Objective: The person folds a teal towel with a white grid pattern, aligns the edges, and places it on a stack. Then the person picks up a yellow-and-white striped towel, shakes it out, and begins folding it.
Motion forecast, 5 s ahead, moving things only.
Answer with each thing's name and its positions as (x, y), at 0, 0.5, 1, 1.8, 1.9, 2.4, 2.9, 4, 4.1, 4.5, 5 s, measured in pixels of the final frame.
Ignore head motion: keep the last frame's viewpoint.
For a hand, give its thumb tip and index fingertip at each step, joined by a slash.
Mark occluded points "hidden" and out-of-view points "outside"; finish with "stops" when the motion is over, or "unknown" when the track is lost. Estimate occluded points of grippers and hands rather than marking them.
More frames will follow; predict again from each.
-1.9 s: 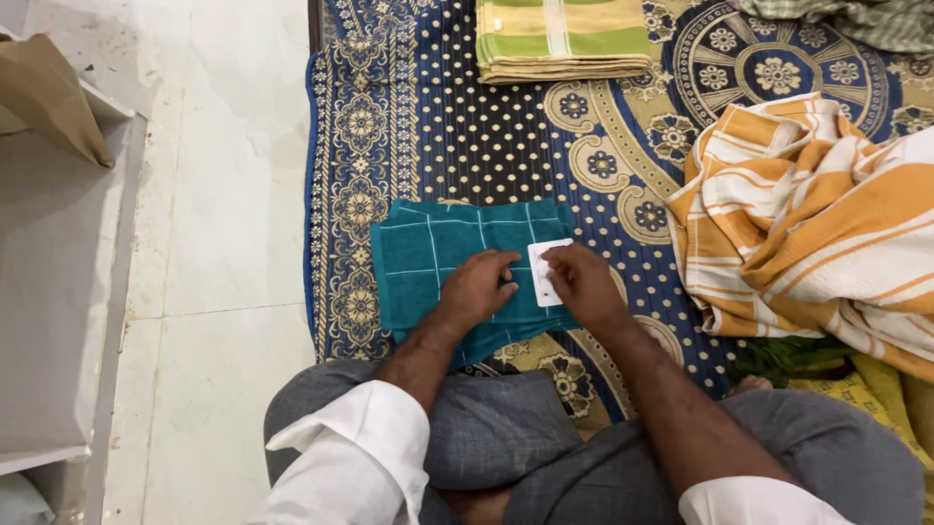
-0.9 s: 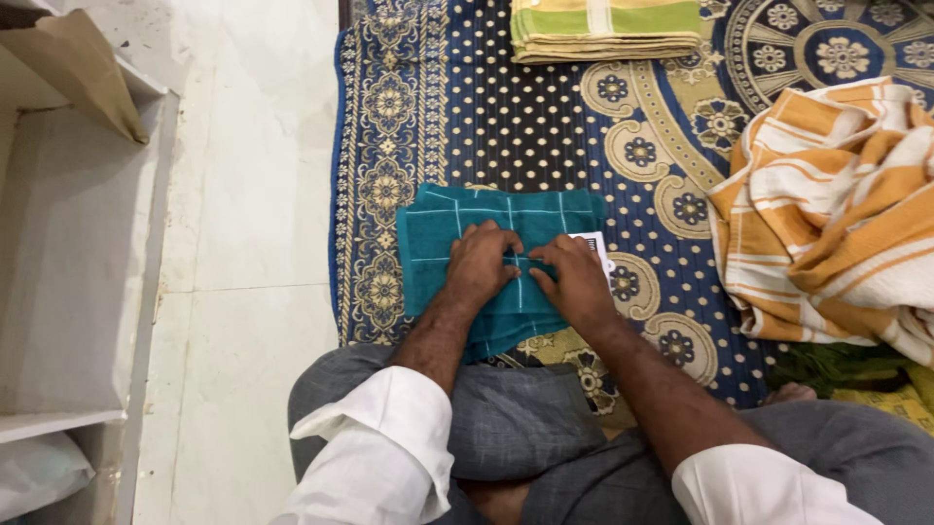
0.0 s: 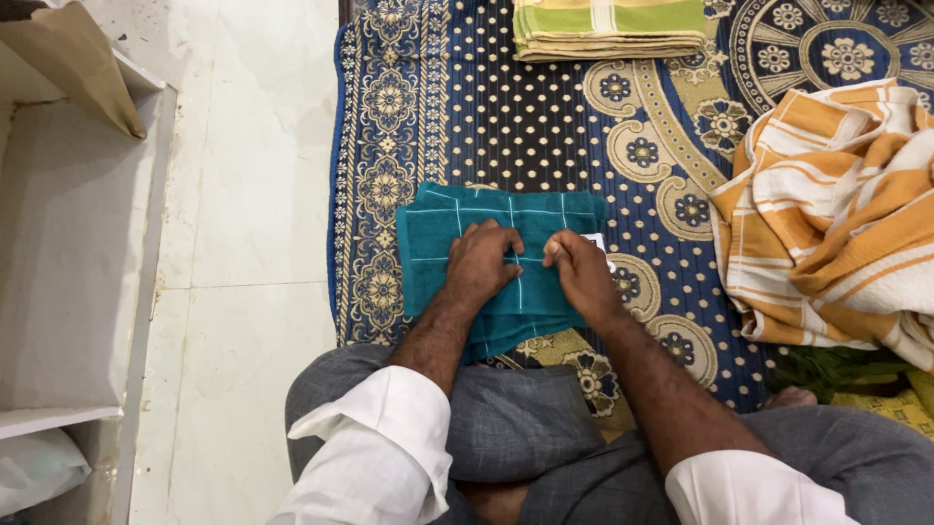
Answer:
teal towel with white grid pattern: (501, 264) (502, 265) (563, 227) (502, 227) (509, 243) (511, 269) (475, 264) (507, 241) (519, 235) (514, 236) (521, 250)
left hand: (524, 276)/(520, 251) (472, 237)/(450, 188) (553, 310)/(554, 297) (558, 286)/(555, 192) (552, 286)/(550, 190) (543, 265)/(527, 229) (423, 176)/(422, 197) (423, 173)/(428, 180) (430, 176)/(431, 177) (421, 174)/(423, 173) (424, 177)/(432, 201)
right hand: (550, 245)/(549, 258) (579, 249)/(616, 217) (658, 195)/(680, 164) (553, 242)/(604, 164) (561, 247)/(603, 177) (576, 247)/(569, 206) (572, 275)/(569, 275) (702, 170)/(686, 189) (718, 158)/(699, 175) (702, 170)/(688, 187) (703, 165)/(685, 184)

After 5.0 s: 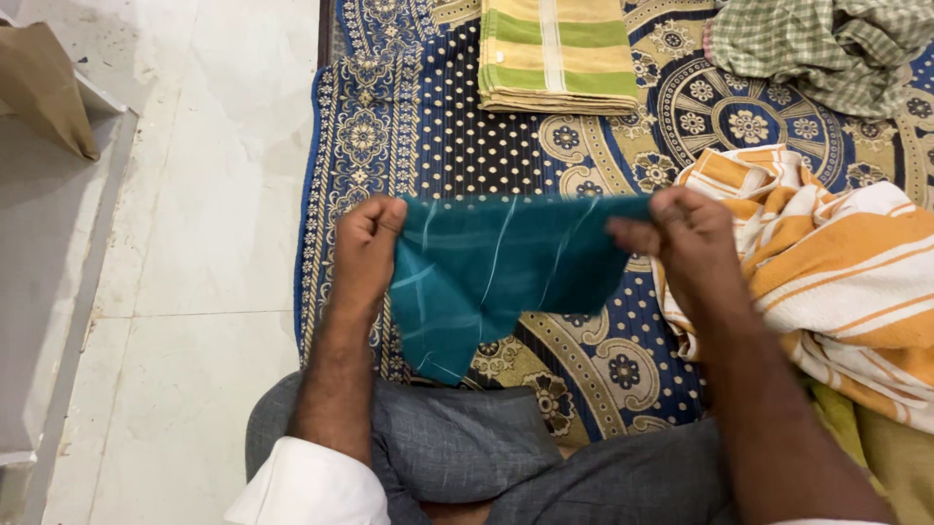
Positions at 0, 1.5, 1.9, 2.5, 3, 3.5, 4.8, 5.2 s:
teal towel with white grid pattern: (499, 268) (468, 253) (480, 246) (498, 195) (484, 290) (482, 291) (482, 301) (479, 303)
left hand: (408, 206)/(414, 228) (429, 268)/(403, 207) (431, 230)/(423, 219) (405, 219)/(411, 205) (459, 310)/(453, 302) (465, 279)/(477, 253) (487, 276)/(481, 210) (499, 279)/(501, 262)
right hand: (645, 205)/(631, 220) (607, 230)/(601, 238) (629, 210)/(622, 214) (642, 228)/(644, 227) (587, 321)/(584, 301) (578, 313)/(577, 295) (525, 309)/(514, 301) (555, 291)/(535, 279)

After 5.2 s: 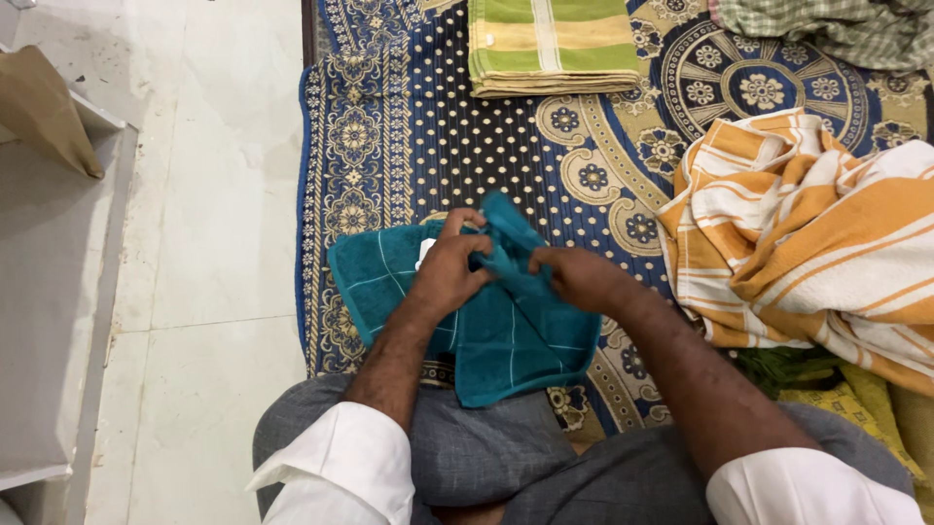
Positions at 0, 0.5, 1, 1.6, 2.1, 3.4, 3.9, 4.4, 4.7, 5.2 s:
teal towel with white grid pattern: (474, 302) (475, 304) (474, 305) (474, 304) (475, 304) (465, 294) (456, 292) (460, 287) (459, 287) (463, 280)
left hand: (493, 276)/(493, 258) (510, 323)/(505, 321) (485, 263)/(488, 232) (458, 285)/(442, 214) (459, 280)/(430, 206) (432, 281)/(410, 254) (419, 276)/(387, 246) (423, 275)/(390, 244) stops
right hand: (554, 283)/(533, 271) (631, 353)/(609, 343) (535, 306)/(528, 294) (568, 334)/(569, 334) (597, 265)/(600, 260) (572, 347)/(576, 309) (572, 367)/(569, 354) (537, 351)/(555, 344) (524, 387)/(506, 357) (580, 303)/(585, 326)

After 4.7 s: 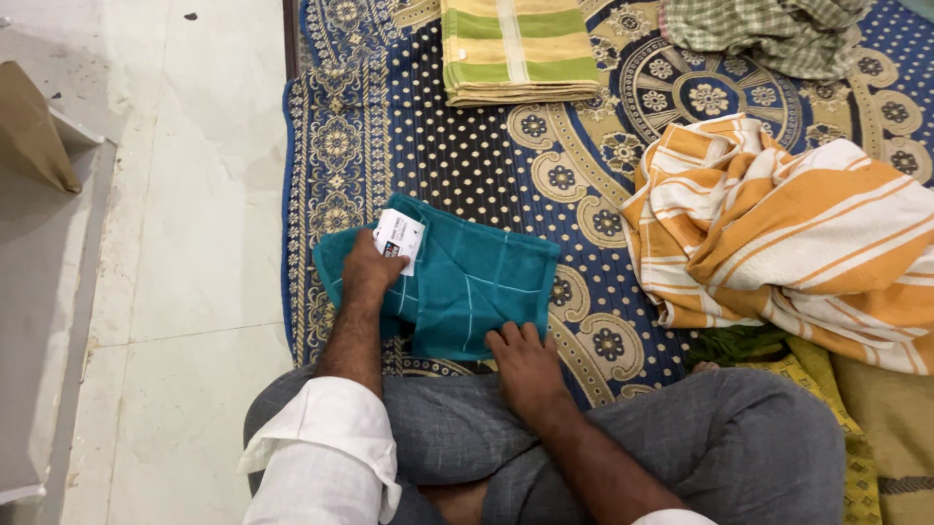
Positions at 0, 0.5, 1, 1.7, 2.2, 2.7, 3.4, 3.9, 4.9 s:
teal towel with white grid pattern: (445, 279) (449, 273) (445, 274) (463, 223) (461, 256) (470, 264) (546, 168) (506, 242) (459, 246)
left hand: (407, 262)/(375, 240) (408, 264)/(377, 242) (412, 247)/(383, 232) (410, 217)/(385, 203) (437, 243)/(411, 228) (445, 264)/(420, 248) (444, 208)/(439, 173) (469, 250)/(453, 229) (365, 259)/(322, 248)
right hand: (508, 368)/(491, 340) (557, 290)/(563, 312) (523, 320)/(547, 309) (579, 221)/(569, 174) (578, 278)/(564, 253) (592, 269)/(588, 245) (683, 196)/(679, 134) (570, 242)/(561, 190) (573, 272)/(606, 232)

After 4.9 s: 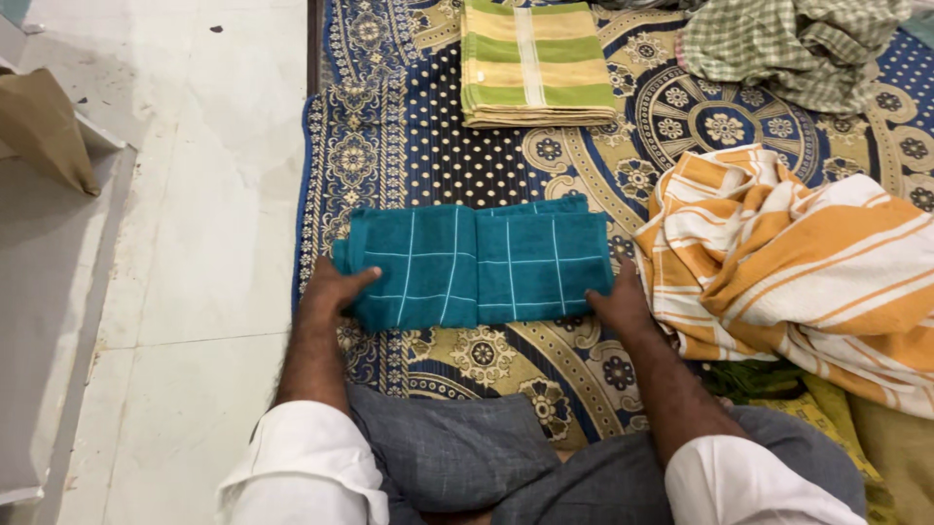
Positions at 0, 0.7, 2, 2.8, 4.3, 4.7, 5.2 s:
teal towel with white grid pattern: (474, 264) (469, 300) (459, 312) (459, 312) (459, 312) (463, 310) (457, 316)
left hand: (379, 273)/(337, 259) (340, 290)/(325, 276) (474, 332)/(486, 288) (477, 338)/(489, 287) (473, 311)/(465, 256) (487, 288)/(487, 255) (505, 306)/(501, 273)
right hand: (589, 296)/(623, 257) (586, 349)/(598, 293) (520, 276)/(516, 267) (568, 217)/(561, 231) (577, 285)/(584, 261) (597, 279)/(598, 267) (582, 331)/(572, 337)

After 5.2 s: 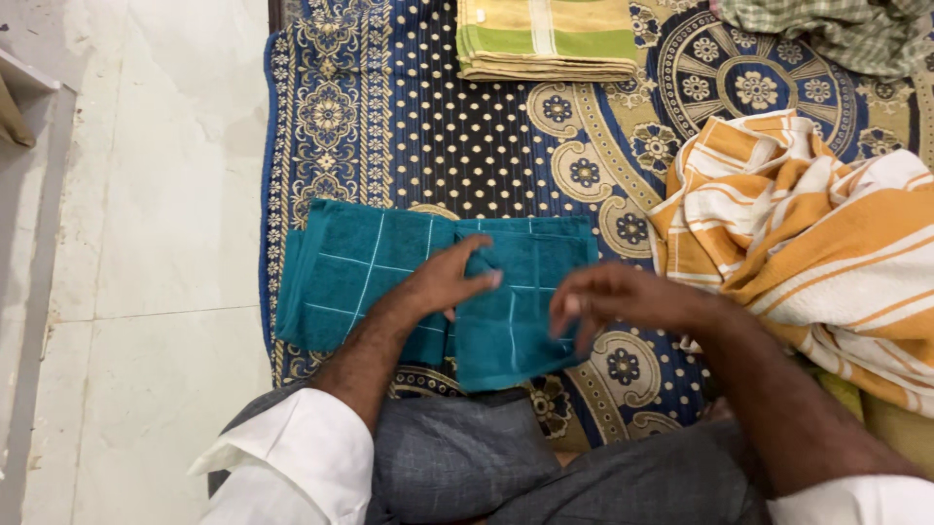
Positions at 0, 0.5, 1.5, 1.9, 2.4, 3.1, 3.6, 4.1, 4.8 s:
left hand: (494, 282)/(491, 245) (490, 318)/(500, 291) (526, 278)/(523, 254) (526, 278)/(523, 269) (511, 252)/(507, 256) (527, 268)/(524, 261) (529, 276)/(531, 267) (522, 264)/(512, 266) (499, 242)/(491, 245)
right hand: (577, 312)/(566, 317) (587, 280)/(577, 252) (556, 273)/(544, 269) (544, 278)/(541, 285) (547, 275)/(542, 281) (541, 277)/(535, 286) (534, 283)/(534, 295) (534, 279)/(536, 293) (538, 277)/(554, 291)

